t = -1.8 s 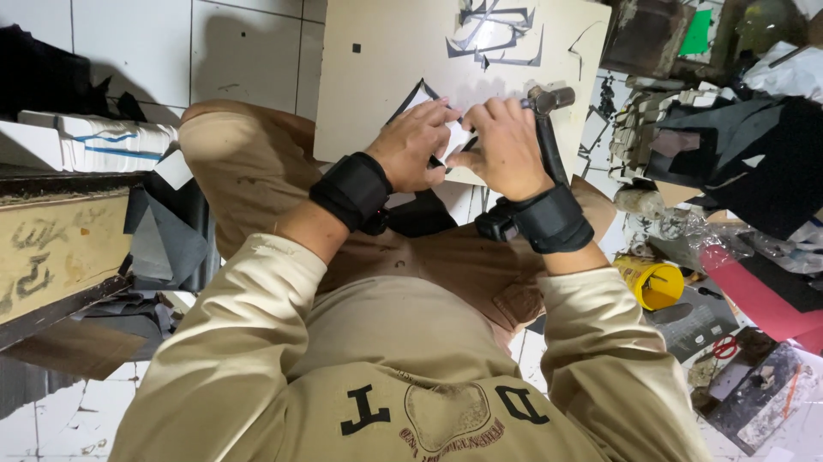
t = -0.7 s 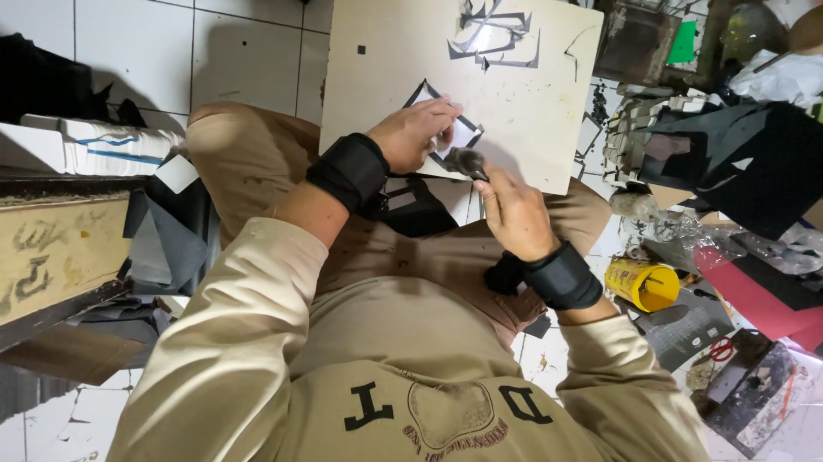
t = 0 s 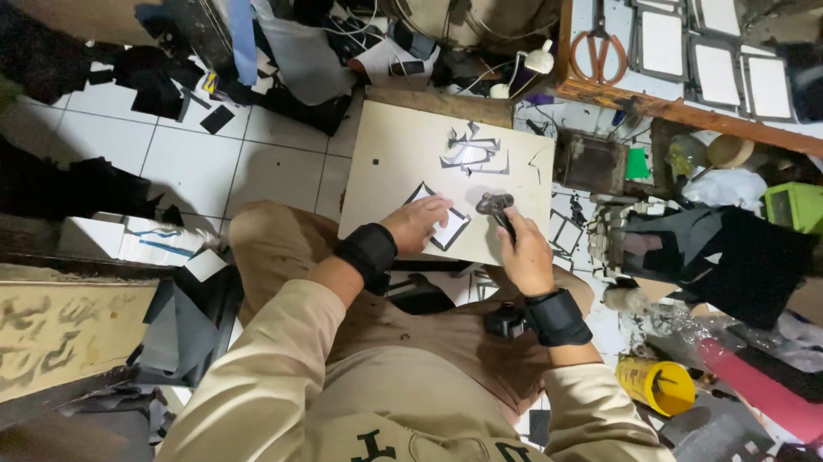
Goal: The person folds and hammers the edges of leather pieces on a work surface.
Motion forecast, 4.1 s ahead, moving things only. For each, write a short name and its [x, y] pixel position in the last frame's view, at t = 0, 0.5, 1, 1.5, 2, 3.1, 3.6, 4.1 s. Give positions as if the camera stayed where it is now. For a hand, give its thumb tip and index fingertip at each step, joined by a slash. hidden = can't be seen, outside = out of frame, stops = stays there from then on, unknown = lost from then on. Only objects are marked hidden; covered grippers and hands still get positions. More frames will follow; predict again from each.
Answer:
black leather card holder with white backing: [438, 217] [440, 233] [434, 234] [499, 267] [552, 327] [529, 292] [510, 255] [504, 248]
left hand: [429, 231]/[440, 224] [437, 274]/[446, 235] [421, 264]/[431, 258] [488, 260]/[477, 249] [534, 325]/[520, 272] [510, 285]/[503, 248] [487, 245]/[484, 222] [484, 243]/[471, 198]
right hand: [501, 229]/[507, 210] [501, 233]/[509, 214] [499, 240]/[509, 219] [525, 257]/[513, 238] [563, 318]/[552, 292] [540, 284]/[531, 264] [520, 248]/[511, 231] [511, 241]/[504, 222]

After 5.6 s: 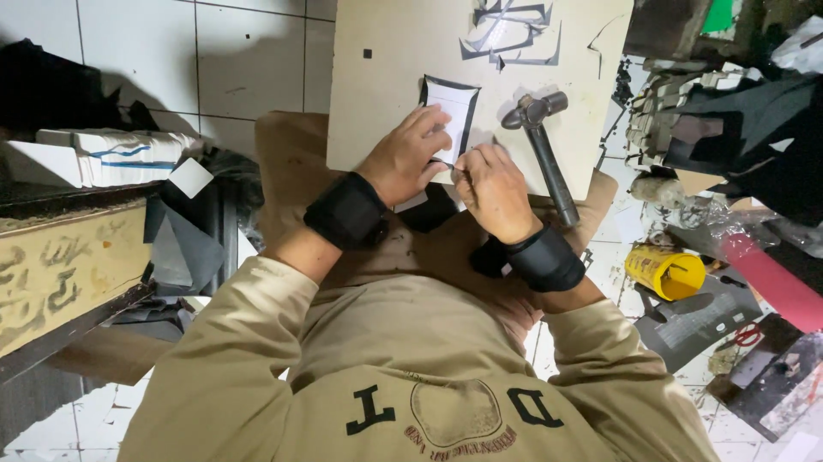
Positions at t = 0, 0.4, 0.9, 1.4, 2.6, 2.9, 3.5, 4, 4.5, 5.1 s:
black leather card holder with white backing: [447, 119] [446, 121] [446, 121] [444, 122] [450, 129] [450, 133] [448, 131] [450, 125] [458, 131] [459, 135]
left hand: [442, 170]/[443, 148] [438, 171]/[442, 148] [438, 170]/[441, 150] [439, 169]/[445, 164] [438, 165]/[436, 149] [441, 162]/[438, 144] [440, 167]/[434, 148] [444, 162]/[434, 124] [445, 168]/[435, 136] [446, 174]/[437, 141]
right hand: [457, 177]/[461, 170] [458, 179]/[461, 176] [455, 175]/[462, 168] [457, 176]/[460, 172] [460, 178]/[455, 167] [458, 173]/[456, 164] [464, 159]/[462, 154] [461, 177]/[458, 161] [464, 180]/[465, 174] [470, 183]/[467, 175]

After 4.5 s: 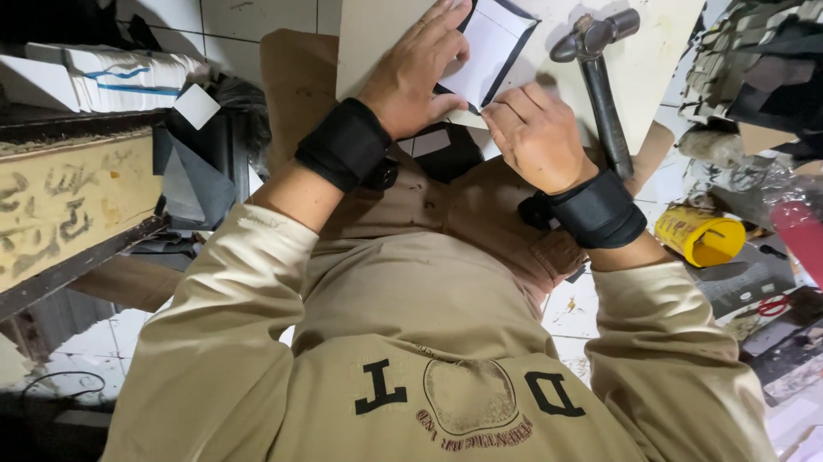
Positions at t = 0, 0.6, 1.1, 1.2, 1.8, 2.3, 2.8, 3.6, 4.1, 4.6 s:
ball-peen hammer: [599, 85] [599, 85] [599, 85] [599, 85] [599, 85] [599, 85] [599, 85] [575, 76] [474, 141] [471, 142]
left hand: [465, 103]/[456, 60] [465, 110]/[458, 66] [463, 103]/[461, 65] [462, 103]/[457, 68] [462, 107]/[454, 64] [462, 100]/[457, 60] [466, 101]/[457, 64] [457, 91]/[455, 53] [444, 82]/[453, 57] [447, 55]/[457, 40]
right hand: [487, 118]/[489, 111] [494, 123]/[491, 112] [482, 117]/[485, 109] [478, 120]/[480, 110] [476, 117]/[475, 112] [480, 115]/[479, 108] [479, 117]/[470, 109] [576, 82]/[596, 55] [494, 136]/[490, 97] [488, 137]/[483, 99]

